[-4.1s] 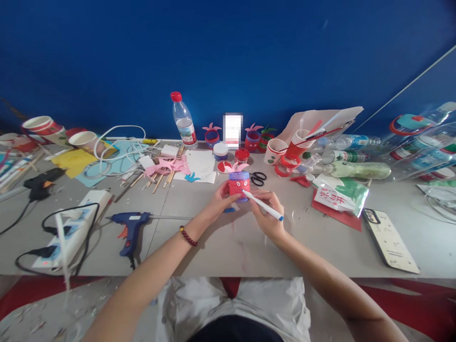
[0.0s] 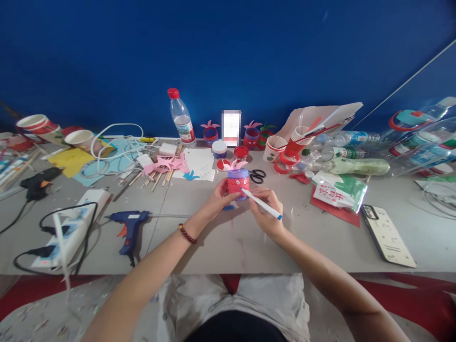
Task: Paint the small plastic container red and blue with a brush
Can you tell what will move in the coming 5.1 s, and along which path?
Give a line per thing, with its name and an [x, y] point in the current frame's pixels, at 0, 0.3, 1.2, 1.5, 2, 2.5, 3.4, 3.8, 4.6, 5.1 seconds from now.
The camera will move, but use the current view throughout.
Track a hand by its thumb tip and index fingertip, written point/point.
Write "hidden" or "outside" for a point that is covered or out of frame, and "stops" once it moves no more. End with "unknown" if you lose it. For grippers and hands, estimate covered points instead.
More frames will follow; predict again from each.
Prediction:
small red and blue container with pink leaves: [238, 183] [238, 182] [231, 178] [232, 179] [233, 180] [234, 180] [223, 171] [222, 172] [223, 172] [234, 183]
white marker with blue end: [262, 203] [267, 203] [271, 191] [270, 191] [268, 194] [261, 205] [258, 194] [247, 198] [263, 192] [272, 192]
blue marker cap: [228, 208] [228, 208] [228, 208] [228, 208] [228, 208] [228, 208] [228, 208] [228, 208] [241, 196] [246, 193]
left hand: [242, 192]/[237, 180] [240, 190]/[236, 179] [236, 188]/[224, 172] [236, 187]/[225, 173] [236, 186]/[230, 175] [238, 189]/[230, 175] [224, 181]/[218, 168] [225, 181]/[218, 168] [227, 180]/[219, 169] [236, 197]/[227, 171]
right hand: [250, 199]/[254, 197] [255, 198]/[258, 196] [266, 183]/[265, 194] [265, 184]/[263, 193] [260, 189]/[259, 192] [249, 203]/[245, 200] [241, 202]/[249, 192] [233, 210]/[238, 198] [246, 200]/[252, 189] [254, 196]/[264, 186]

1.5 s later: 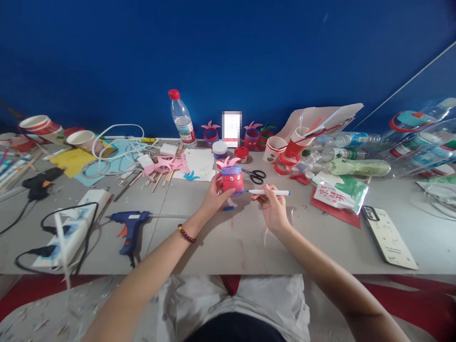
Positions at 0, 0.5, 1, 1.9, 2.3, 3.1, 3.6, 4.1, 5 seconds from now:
small red and blue container with pink leaves: [232, 180] [233, 181] [234, 180] [223, 172] [222, 172] [223, 172] [234, 184] stops
white marker with blue end: [270, 192] [268, 195] [261, 206] [258, 194] [247, 199] [263, 193] [272, 193] [273, 194] [271, 205]
blue marker cap: [228, 208] [228, 208] [228, 208] [228, 208] [228, 209] [241, 196] [246, 193] [247, 193] [239, 194]
left hand: [236, 188]/[225, 174] [236, 187]/[230, 176] [238, 190]/[230, 175] [224, 181]/[218, 168] [225, 182]/[218, 169] [227, 181]/[219, 169] [236, 198]/[228, 172] [234, 197]/[224, 170] [237, 197]/[240, 193]
right hand: [265, 185]/[264, 194] [260, 190]/[259, 193] [249, 204]/[246, 201] [241, 202]/[249, 192] [233, 210]/[239, 198] [246, 200]/[252, 189] [254, 197]/[264, 186] [256, 196]/[266, 186] [267, 211]/[264, 190]

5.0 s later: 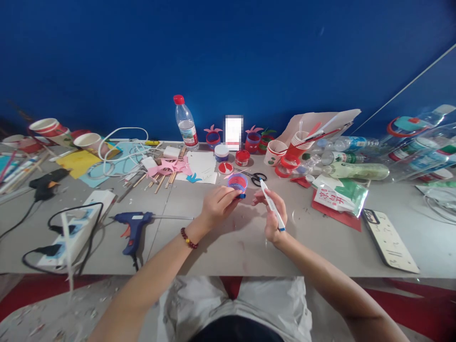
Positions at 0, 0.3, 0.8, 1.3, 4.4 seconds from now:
white marker with blue end: [273, 206] [268, 213] [265, 212] [270, 212] [324, 133]
blue marker cap: [242, 196] [240, 194] [239, 196] [246, 206] hidden
left hand: [240, 199]/[242, 195] [238, 195]/[241, 191] [237, 196]/[243, 191] [241, 202]/[246, 199] [228, 185]/[228, 175]
right hand: [268, 212]/[265, 191] [267, 214]/[256, 204] [262, 213]/[256, 208] [270, 205]/[258, 215] [258, 156]/[259, 152]

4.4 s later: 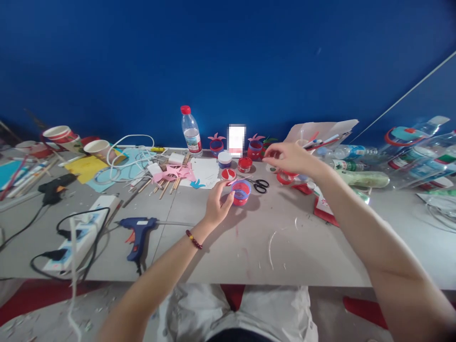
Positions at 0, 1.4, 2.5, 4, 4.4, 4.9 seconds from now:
small red and blue container with pink leaves: [240, 193] [240, 199] [240, 204] [237, 201] stops
left hand: [232, 191]/[232, 182] [233, 191]/[236, 183] [241, 198]/[242, 190] [238, 194]/[240, 188] stops
right hand: [262, 163]/[262, 160] [239, 181]/[238, 183] [232, 184]/[237, 188] [235, 182]/[235, 186] stops

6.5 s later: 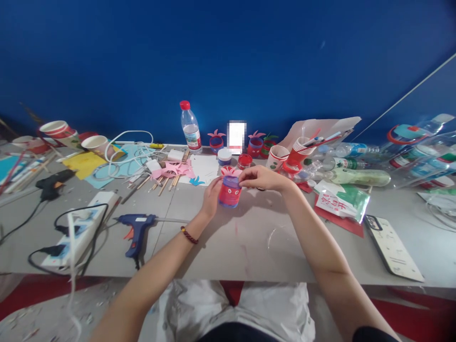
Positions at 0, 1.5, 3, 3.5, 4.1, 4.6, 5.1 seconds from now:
small red and blue container with pink leaves: [230, 192] [202, 154] stops
left hand: [222, 180]/[226, 180] [227, 183]/[227, 196] [228, 183]/[228, 197] [228, 183]/[228, 196] [227, 184]/[229, 195] [227, 185]/[231, 193] [230, 189]/[233, 193]
right hand: [239, 185]/[239, 187] [206, 153]/[204, 154] [217, 143]/[215, 144] [215, 147]/[214, 146] [253, 149]/[246, 153] [265, 183]/[262, 190] [308, 174]/[305, 167]

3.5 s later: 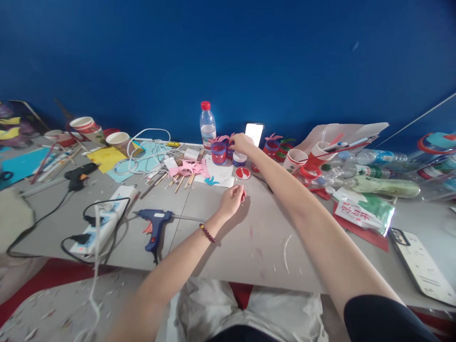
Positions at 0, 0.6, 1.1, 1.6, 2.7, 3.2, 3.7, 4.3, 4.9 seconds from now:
white and red paper cup of rinse water: [294, 161] [294, 161] [294, 161] [294, 161] [294, 161] [293, 160] [294, 159] [262, 186] [257, 196]
left hand: [244, 184]/[243, 197] [243, 185]/[244, 197] [242, 186]/[246, 194] [245, 190]/[248, 195] [247, 192]/[249, 198] [247, 194]/[249, 199] [247, 193]/[250, 198] [245, 193]/[244, 181] [265, 215]/[251, 174]
right hand: [230, 147]/[229, 146] [273, 151]/[264, 155] [282, 186]/[278, 193] [328, 180]/[325, 173] [302, 164]/[303, 156] [285, 156]/[293, 148] [287, 151]/[296, 145] [263, 190]/[260, 177] [261, 201]/[257, 190]

